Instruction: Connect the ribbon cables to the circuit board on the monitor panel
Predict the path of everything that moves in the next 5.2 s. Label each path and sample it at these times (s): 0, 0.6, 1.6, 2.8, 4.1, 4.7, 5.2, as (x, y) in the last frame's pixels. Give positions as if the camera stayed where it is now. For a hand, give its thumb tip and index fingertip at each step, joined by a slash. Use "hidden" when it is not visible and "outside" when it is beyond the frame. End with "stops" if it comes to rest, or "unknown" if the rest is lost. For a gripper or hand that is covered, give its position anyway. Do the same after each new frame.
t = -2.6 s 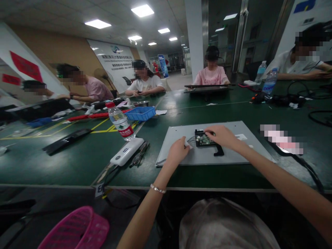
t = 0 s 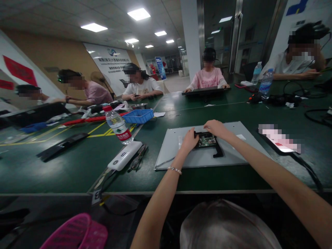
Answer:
white tape strip: (230, 138) (230, 139) hidden (229, 137) hidden (221, 139) (220, 140)
left hand: (197, 136)/(195, 128) (200, 134)/(196, 126) (203, 137)/(197, 128) (204, 137)/(199, 127) (216, 147)/(220, 141) (197, 132)/(200, 126) (181, 138)/(182, 135)
right hand: (206, 128)/(204, 129) (221, 132)/(219, 130) (209, 132)/(207, 133) (226, 133)/(224, 134) (220, 141)/(217, 139) (220, 134)/(217, 134) (217, 136)/(214, 136)

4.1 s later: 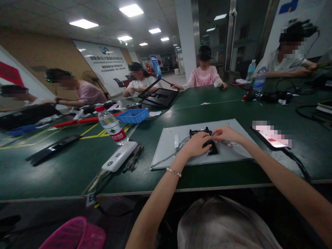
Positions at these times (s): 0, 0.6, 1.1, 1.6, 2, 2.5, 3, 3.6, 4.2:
white tape strip: (176, 141) (177, 142) (177, 142) (180, 144) (180, 145) (181, 148) (181, 146) (181, 144) (176, 141)
left hand: (211, 146)/(215, 139) (192, 131)/(195, 125) (177, 138)/(178, 135) (180, 135)/(180, 137) (177, 134)/(179, 132) (182, 146)/(183, 140) (185, 147)/(183, 141) (179, 140)/(180, 138) (171, 135)/(174, 135)
right hand: (215, 139)/(212, 137) (215, 132)/(212, 132) (212, 134)/(209, 134) (210, 135)/(206, 135) (207, 135)/(203, 134) (189, 152)/(185, 151) (201, 136)/(196, 135) (216, 140)/(215, 139) (224, 133)/(222, 132)

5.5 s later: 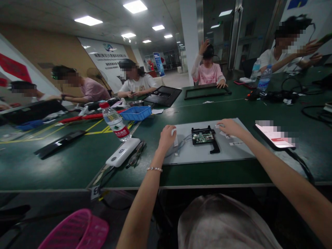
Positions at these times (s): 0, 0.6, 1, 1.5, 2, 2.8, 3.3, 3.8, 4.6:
white tape strip: (223, 133) (223, 134) (223, 134) (223, 134) (223, 134) (223, 134) (217, 135) stops
left hand: (175, 131)/(177, 129) (194, 140)/(196, 133) stops
right hand: (220, 127)/(217, 125) (218, 127)/(217, 127) (204, 124)/(203, 125) (199, 130)/(197, 130) (216, 128)/(214, 127) (224, 133)/(222, 132) (217, 133)/(215, 133) stops

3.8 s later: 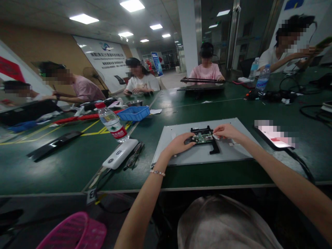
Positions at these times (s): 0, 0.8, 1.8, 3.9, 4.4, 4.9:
left hand: (194, 143)/(196, 135) (194, 143)/(196, 135) (194, 143)/(196, 135) (180, 139)/(182, 138) (183, 143)/(183, 140) (184, 144)/(183, 140)
right hand: (215, 135)/(214, 135) (215, 136)/(214, 135) (216, 137)/(214, 136) (189, 152)/(186, 148) (186, 160)/(184, 151) (187, 159)/(184, 153)

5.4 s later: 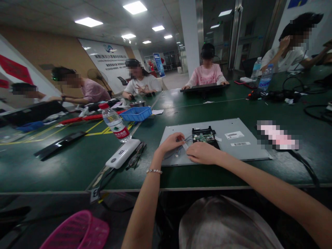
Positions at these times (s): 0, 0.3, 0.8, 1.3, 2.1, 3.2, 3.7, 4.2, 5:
white tape strip: (185, 146) (185, 145) (184, 144) (177, 141) (177, 142) hidden hidden hidden hidden
white tape strip: hidden hidden hidden (218, 139) (227, 136) stops
left hand: (185, 142)/(185, 140) (183, 141)/(185, 140) (181, 138)/(182, 137) (175, 136)/(178, 134) (178, 134)/(180, 129) (182, 133)/(183, 126) (199, 136)/(195, 124) (198, 140)/(196, 124) (198, 140)/(196, 125)
right hand: (189, 158)/(191, 158) (190, 157)/(191, 158) (208, 132)/(204, 132) (219, 140)/(217, 138) (212, 128)/(210, 125) (218, 126)/(217, 125) (218, 126)/(217, 128) (201, 125)/(200, 125) (199, 130)/(197, 129)

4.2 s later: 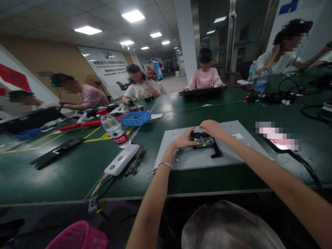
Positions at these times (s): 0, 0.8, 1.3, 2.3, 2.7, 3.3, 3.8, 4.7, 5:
white tape strip: (228, 139) (228, 139) (228, 139) (227, 137) (220, 139) stops
left hand: (199, 144)/(196, 127) (199, 144)/(196, 128) (199, 144)/(196, 129) (199, 144)/(195, 129) (199, 144)/(196, 129) (199, 144)/(196, 129) (198, 141)/(195, 127) (177, 136)/(178, 137) (181, 134)/(182, 134)
right hand: (201, 129)/(200, 129) (199, 133)/(197, 133) (229, 131)/(228, 128) (226, 136)/(224, 136) (218, 138)/(217, 138) (216, 141)/(215, 141) (216, 139)/(215, 138) (215, 134)/(215, 136) (213, 133)/(212, 134)

